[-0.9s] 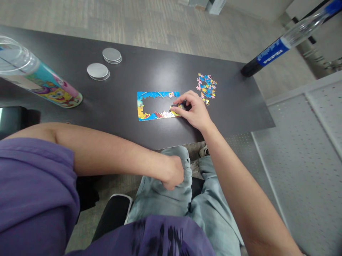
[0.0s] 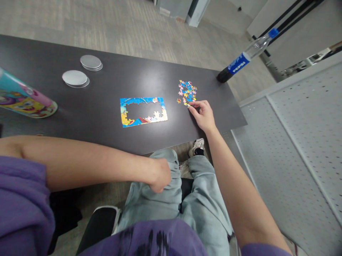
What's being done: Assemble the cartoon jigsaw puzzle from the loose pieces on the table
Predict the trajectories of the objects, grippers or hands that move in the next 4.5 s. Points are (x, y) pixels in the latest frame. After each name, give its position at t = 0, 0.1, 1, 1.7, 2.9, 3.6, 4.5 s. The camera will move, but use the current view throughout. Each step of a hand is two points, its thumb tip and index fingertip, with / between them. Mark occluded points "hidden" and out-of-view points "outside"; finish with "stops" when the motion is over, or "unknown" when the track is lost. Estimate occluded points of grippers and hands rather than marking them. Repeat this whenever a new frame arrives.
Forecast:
yellow puzzle piece: (189, 105) (189, 107) (162, 109) (161, 112) stops
red-orange puzzle piece: (179, 100) (179, 100) (179, 100) hidden (180, 100) (178, 103) (160, 109)
right hand: (186, 107)/(189, 105) (187, 108)/(190, 107) (159, 110)/(160, 108) (159, 112)/(159, 109) (177, 102)/(178, 101) (177, 105)/(180, 104) (159, 107)/(160, 106)

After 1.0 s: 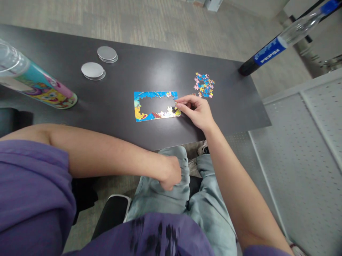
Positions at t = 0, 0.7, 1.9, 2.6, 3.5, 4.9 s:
red-orange puzzle piece: (194, 95) hidden (194, 95) (193, 98) (173, 104) (173, 104)
right hand: (172, 105)/(173, 103) (172, 107)/(172, 104) (191, 97)/(192, 96) (191, 100)/(194, 100) (172, 101)/(173, 101) (180, 94)/(179, 95)

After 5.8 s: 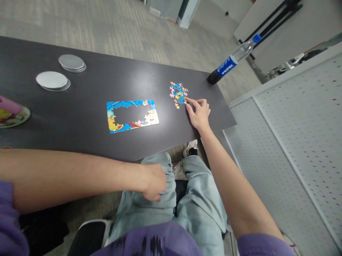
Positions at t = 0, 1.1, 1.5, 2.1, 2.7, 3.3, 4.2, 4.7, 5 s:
yellow patterned puzzle piece: (177, 97) (177, 97) (177, 97) (177, 97) (178, 98) (179, 98) (119, 114) (113, 119) (113, 118)
right hand: (186, 104)/(186, 100) (190, 105)/(190, 104) (177, 110)/(180, 107) (181, 104)/(179, 98) (177, 102)/(180, 99) (178, 98)/(180, 97) (119, 113)/(116, 110) (117, 118)/(111, 118) (114, 120)/(113, 115)

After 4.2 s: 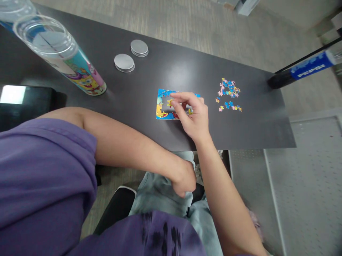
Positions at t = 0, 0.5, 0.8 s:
yellow patterned puzzle piece: (169, 103) (163, 107) (162, 106)
right hand: (171, 102)/(167, 99) (168, 106)/(161, 105) (164, 108)/(162, 103)

